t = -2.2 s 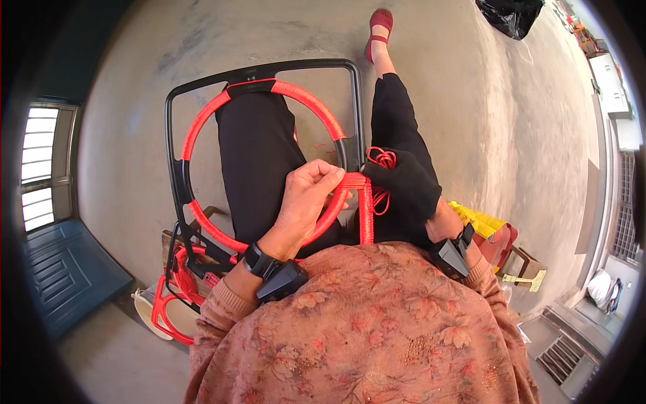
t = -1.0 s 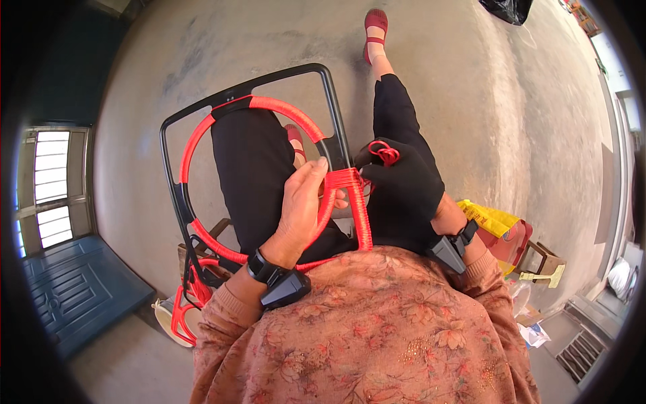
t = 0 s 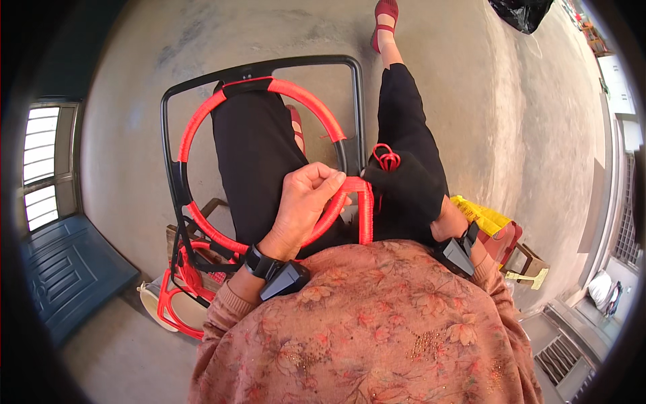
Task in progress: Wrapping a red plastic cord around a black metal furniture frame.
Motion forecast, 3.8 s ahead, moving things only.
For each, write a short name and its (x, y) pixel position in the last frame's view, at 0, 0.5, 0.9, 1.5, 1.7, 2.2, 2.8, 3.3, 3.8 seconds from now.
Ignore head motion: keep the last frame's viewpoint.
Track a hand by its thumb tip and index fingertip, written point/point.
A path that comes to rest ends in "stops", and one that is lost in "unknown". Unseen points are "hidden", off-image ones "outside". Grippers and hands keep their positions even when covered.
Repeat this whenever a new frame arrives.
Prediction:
red plastic cord: (387, 159) (386, 153) (374, 155) (388, 158) (412, 166) (436, 177) (408, 210) (391, 146) (405, 148)
left hand: (341, 173)/(343, 181) (335, 161)/(343, 166) (341, 167)/(344, 178) (340, 164)/(348, 175) (346, 162)/(353, 170) (367, 165)/(357, 170) (340, 165)/(346, 170) (340, 164)/(342, 160) (331, 163)/(328, 157)
right hand: (364, 174)/(368, 182) (365, 163)/(367, 170) (356, 168)/(361, 175) (367, 166)/(367, 179) (419, 145)/(406, 143) (461, 170)/(451, 152) (417, 236)/(407, 218) (358, 165)/(359, 125) (407, 157)/(402, 143)

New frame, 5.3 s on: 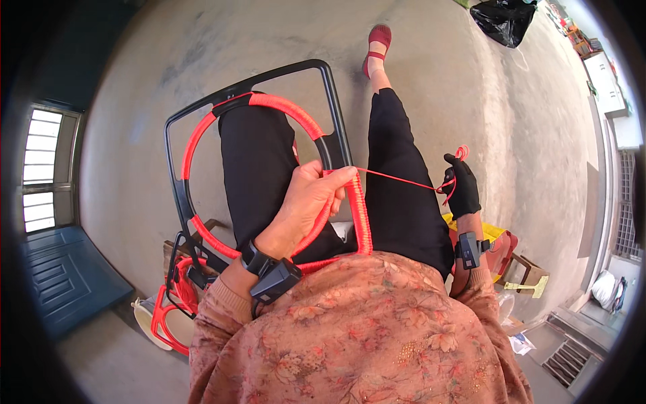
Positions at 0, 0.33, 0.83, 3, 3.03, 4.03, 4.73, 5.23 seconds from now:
red plastic cord: (447, 182) (449, 190) (429, 121) (470, 157) (468, 155) (359, 161) (436, 158) (432, 119)
left hand: (352, 165)/(347, 177) (341, 167)/(341, 180) (312, 158)/(336, 165) (335, 172)/(340, 180) (333, 171)/(339, 180) (337, 173)/(336, 170) (327, 168)/(331, 173) (315, 160)/(332, 164)
right hand: (455, 160)/(447, 157) (452, 169)/(444, 167) (425, 138)/(425, 123) (485, 158)/(483, 148) (482, 157)/(479, 146) (347, 166)/(343, 159) (447, 127)/(442, 130) (436, 123)/(431, 115)

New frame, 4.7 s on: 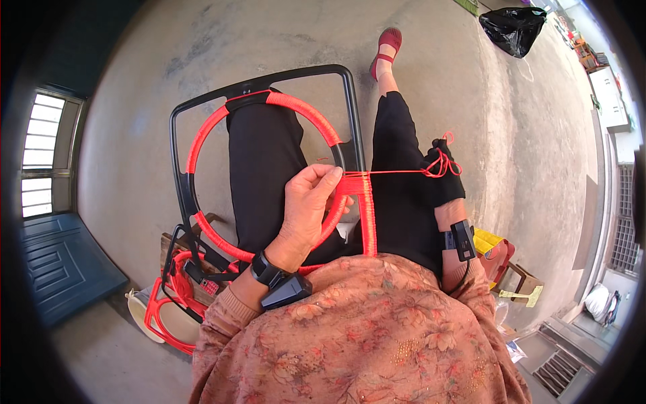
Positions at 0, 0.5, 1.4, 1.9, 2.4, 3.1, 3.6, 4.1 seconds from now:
red plastic cord: (440, 165) (439, 126) (302, 159) (435, 161) (391, 155) (438, 160) (464, 185) (374, 158)
left hand: (335, 169)/(338, 174) (323, 160)/(340, 165) (326, 169)/(333, 173) (339, 170)/(336, 157) (339, 172)/(341, 163) (334, 166)/(337, 175) (334, 169)/(338, 175) (331, 171)/(340, 170)
right hand: (452, 135)/(447, 137) (442, 130)/(437, 122) (344, 178)/(337, 169) (457, 161)/(450, 165) (395, 159)/(381, 151) (448, 167)/(442, 165) (476, 185)/(474, 186) (348, 175)/(344, 161)

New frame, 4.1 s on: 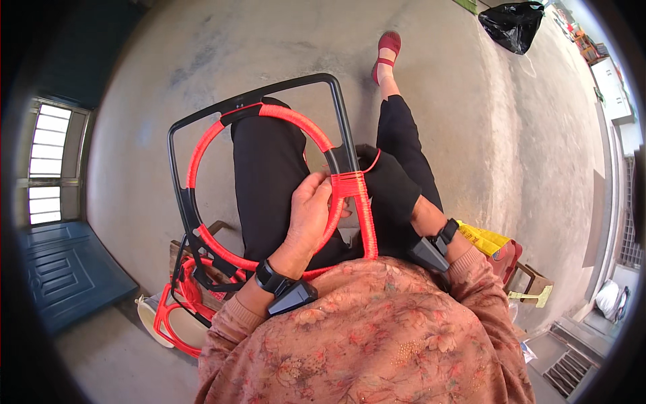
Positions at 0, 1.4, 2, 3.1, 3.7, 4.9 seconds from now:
red plastic cord: (373, 164) (433, 149) (486, 171) (362, 155) (473, 216) (382, 161)
right hand: (348, 181)/(344, 167) (443, 145)/(434, 143) (487, 170)/(482, 164) (383, 163)/(375, 161) (470, 197)/(460, 195) (365, 174)/(356, 157)

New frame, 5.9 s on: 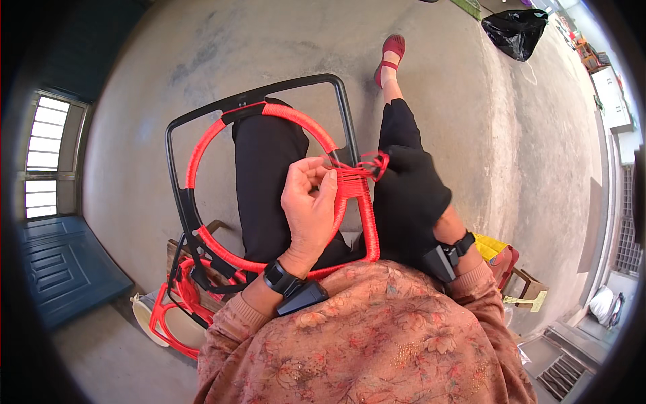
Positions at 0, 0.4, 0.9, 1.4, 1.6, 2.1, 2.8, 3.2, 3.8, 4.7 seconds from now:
red plastic cord: (371, 166) (433, 170) (440, 168) (376, 165) (374, 165) (409, 129) (366, 158) (378, 152) (359, 162) (333, 147)
left hand: (331, 172)/(323, 162) (337, 172)/(338, 173) (338, 173)/(341, 182) (340, 179)/(343, 187) (340, 183)/(343, 190) (351, 181)/(356, 184) (369, 191)/(370, 196) (351, 182)/(351, 176) (336, 177)/(341, 175) (336, 178)/(344, 168)
right hand: (380, 174)/(374, 161) (451, 137)/(446, 134) (430, 160)/(427, 156) (369, 183)/(371, 186) (368, 183)/(369, 187) (402, 145)/(397, 147) (365, 176)/(367, 183) (379, 166)/(378, 165) (380, 168)/(378, 159) (358, 177)/(350, 173)

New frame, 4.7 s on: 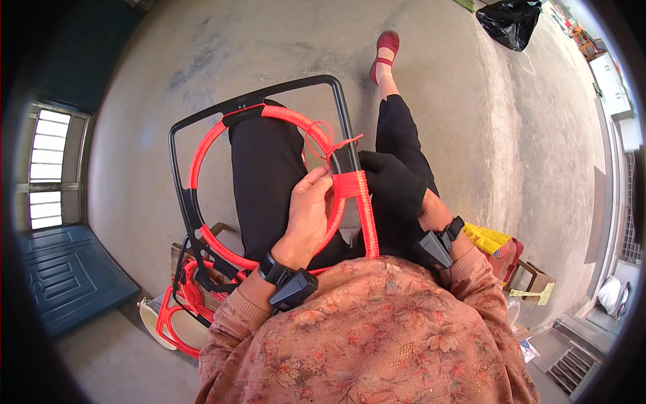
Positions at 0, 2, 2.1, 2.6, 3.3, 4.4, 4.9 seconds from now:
red plastic cord: (328, 144) (488, 178) (486, 175) (368, 161) (366, 152) (469, 179) (537, 174)
left hand: (332, 174)/(340, 165) (332, 167)/(342, 178) (330, 166)/(343, 176) (343, 179)/(347, 181) (320, 169)/(322, 167) (321, 167)/(324, 175) (427, 209)/(439, 167)
right hand: (354, 173)/(346, 169) (507, 177)/(507, 167) (504, 175)/(503, 164) (349, 178)/(350, 142) (363, 166)/(361, 151) (474, 154)/(473, 154) (554, 140)/(543, 131)

